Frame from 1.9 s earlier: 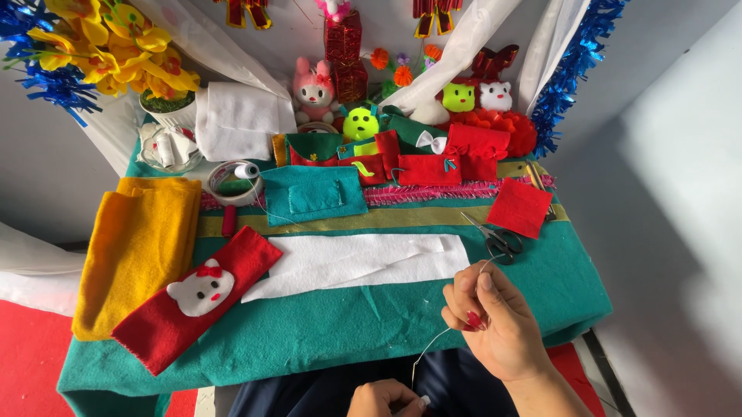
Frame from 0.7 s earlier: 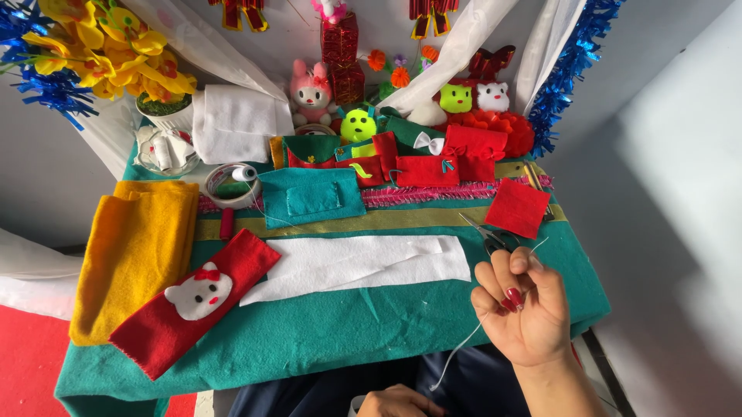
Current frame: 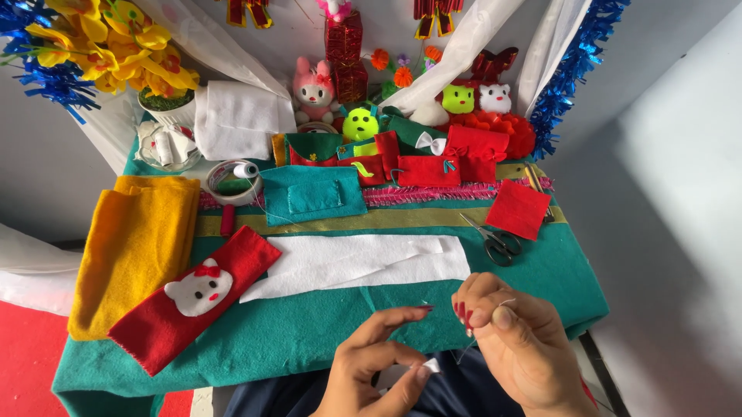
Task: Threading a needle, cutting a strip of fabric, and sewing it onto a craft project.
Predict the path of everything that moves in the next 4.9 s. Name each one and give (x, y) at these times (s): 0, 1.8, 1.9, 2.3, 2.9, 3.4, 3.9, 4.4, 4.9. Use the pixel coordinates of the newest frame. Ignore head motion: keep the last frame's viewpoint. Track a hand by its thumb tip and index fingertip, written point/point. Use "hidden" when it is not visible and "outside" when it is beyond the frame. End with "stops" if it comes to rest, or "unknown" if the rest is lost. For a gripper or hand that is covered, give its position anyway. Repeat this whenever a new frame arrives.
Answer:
small narrow white fabric strip: (430, 366) (457, 321) (455, 324) (457, 340) (461, 350) (465, 357) (459, 359) (453, 356) (452, 354)
sewing needle with white thread: (478, 329) (446, 294) (444, 294) (453, 308) (455, 326) (459, 321) (463, 320) (461, 316) (458, 316)
left hand: (426, 368)/(426, 370) (452, 328)/(457, 327) (449, 329)/(456, 327) (452, 346)/(456, 339) (457, 354)/(461, 348) (463, 361)/(466, 358) (458, 365)/(460, 359) (451, 361)/(453, 357) (449, 361)/(451, 354)

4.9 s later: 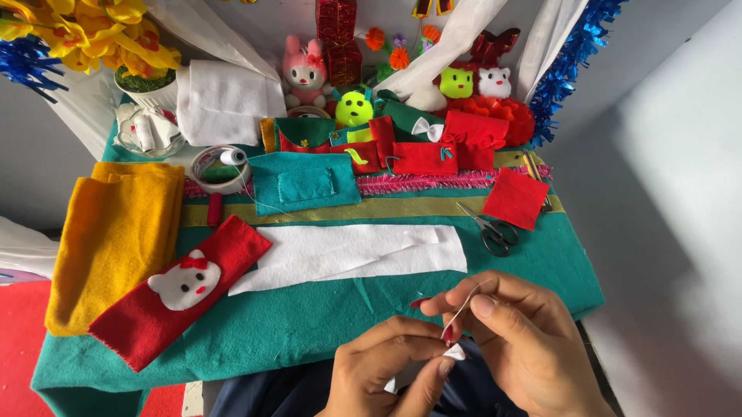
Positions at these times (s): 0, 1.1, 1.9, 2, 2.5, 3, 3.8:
small narrow white fabric strip: (453, 352) (453, 356) (467, 380) (464, 377) (444, 359) (436, 354) (463, 371)
sewing needle with white thread: (459, 310) (458, 314) (452, 335) (458, 340) (462, 327) (456, 332) (462, 343)
left hand: (450, 359)/(452, 352) (450, 361)/(454, 356) (460, 382)/(462, 375) (461, 381)/(461, 370) (443, 363)/(452, 357) (436, 356)/(443, 352) (460, 378)/(466, 366)
right hand: (474, 300)/(454, 305) (474, 297)/(452, 307) (465, 306)/(448, 310) (458, 315)/(441, 317) (493, 310)/(488, 318) (482, 354)/(467, 350) (470, 340)/(463, 343)

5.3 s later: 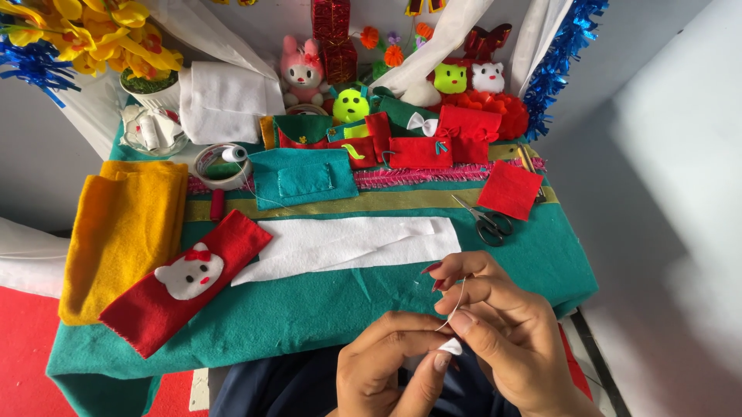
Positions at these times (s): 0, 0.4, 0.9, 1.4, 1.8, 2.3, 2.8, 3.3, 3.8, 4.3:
small narrow white fabric strip: (450, 346) (442, 351) (441, 354) (439, 355) (439, 347) (448, 343) (441, 342) (440, 340) stops
sewing needle with white thread: (456, 307) (457, 318) (459, 332) (459, 327) (452, 306) (445, 301) (435, 317) (441, 322) (438, 320) (443, 325)
left hand: (446, 353)/(453, 344) (443, 357)/(447, 353) (442, 358)/(445, 359) (443, 358)/(446, 360) (442, 348)/(449, 351) (449, 349)/(454, 345) (442, 344)/(447, 340) (436, 343)/(443, 335) (434, 335)/(441, 332) (436, 335)/(445, 332)
right hand: (457, 317)/(442, 312) (456, 326)/(448, 323) (450, 338)/(444, 337) (451, 333)/(447, 331) (477, 309)/(458, 284) (484, 303)/(462, 273) (449, 298)/(435, 298) (458, 305)/(445, 306) (476, 307)/(458, 309) (484, 322)/(466, 323)

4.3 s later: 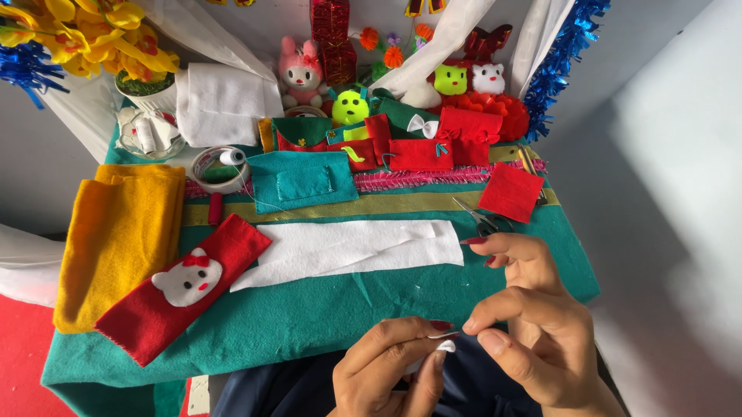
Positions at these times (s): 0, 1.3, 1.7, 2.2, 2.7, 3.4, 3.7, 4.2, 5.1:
small narrow white fabric strip: (445, 346) (442, 344) (440, 342) (439, 344) (428, 343) (420, 349) (421, 348) (423, 350) (408, 376)
sewing needle with white thread: (448, 335) (441, 335) (437, 333) (441, 331) (454, 320) (446, 338) (458, 331) (448, 347) (482, 291)
left hand: (440, 346)/(449, 342) (439, 347)/(445, 340) (438, 345)/(442, 340) (437, 345)/(442, 342) (427, 344)/(433, 344) (420, 350)/(426, 351) (422, 350)/(427, 347) (424, 352)/(429, 349) (410, 368)/(405, 387)
right hand: (489, 332)/(471, 332) (460, 331)/(455, 327) (459, 336)/(451, 329) (462, 326)/(455, 327) (484, 303)/(479, 303) (462, 328)/(459, 329) (476, 320)/(476, 323) (464, 342)/(466, 345) (565, 257)/(561, 254)

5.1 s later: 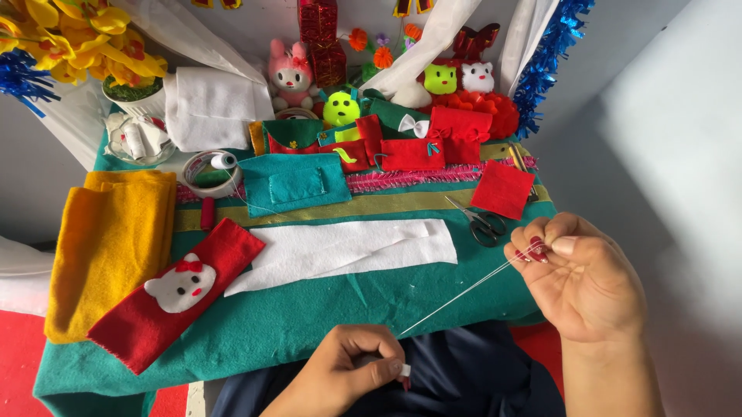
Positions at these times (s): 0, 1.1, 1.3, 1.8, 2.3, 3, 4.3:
small narrow white fabric strip: (405, 371) (395, 329) (390, 337) (399, 345) (402, 344) (384, 308) (440, 333)
sewing needle with white thread: (475, 285) (396, 300) (405, 300) (435, 295) (434, 300) (469, 286) (464, 302)
left hand: (406, 363)/(401, 382) (392, 325)/(399, 343) (388, 331)/(395, 350) (398, 343)/(402, 358) (402, 341)/(405, 357) (380, 308)/(389, 321) (432, 290)/(449, 298)
right hand: (555, 249)/(550, 246) (399, 283)/(391, 297) (441, 256)/(434, 267) (457, 262)/(442, 250) (474, 267)/(452, 257) (516, 257)/(495, 250) (474, 308)/(458, 289)

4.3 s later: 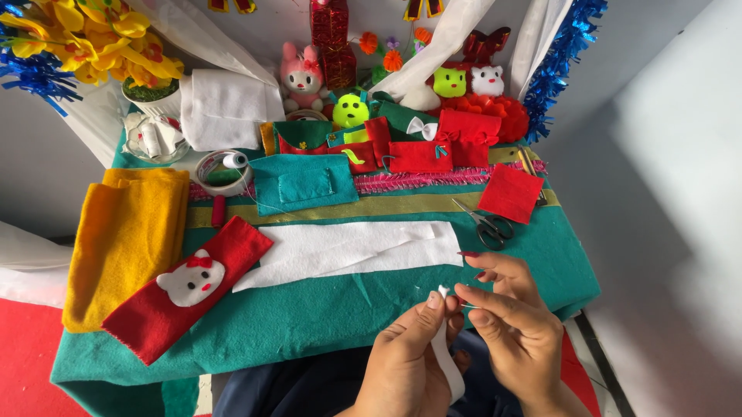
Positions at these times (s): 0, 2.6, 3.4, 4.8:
sewing needle with white thread: (467, 306) (494, 296) (470, 306) (458, 304)
left hand: (436, 293)/(453, 302) (491, 327)/(513, 352) (474, 313)/(476, 319) (457, 319)/(443, 291)
right hand: (477, 312)/(461, 293) (526, 291)/(523, 288) (490, 313)/(489, 316) (479, 311)/(470, 321)

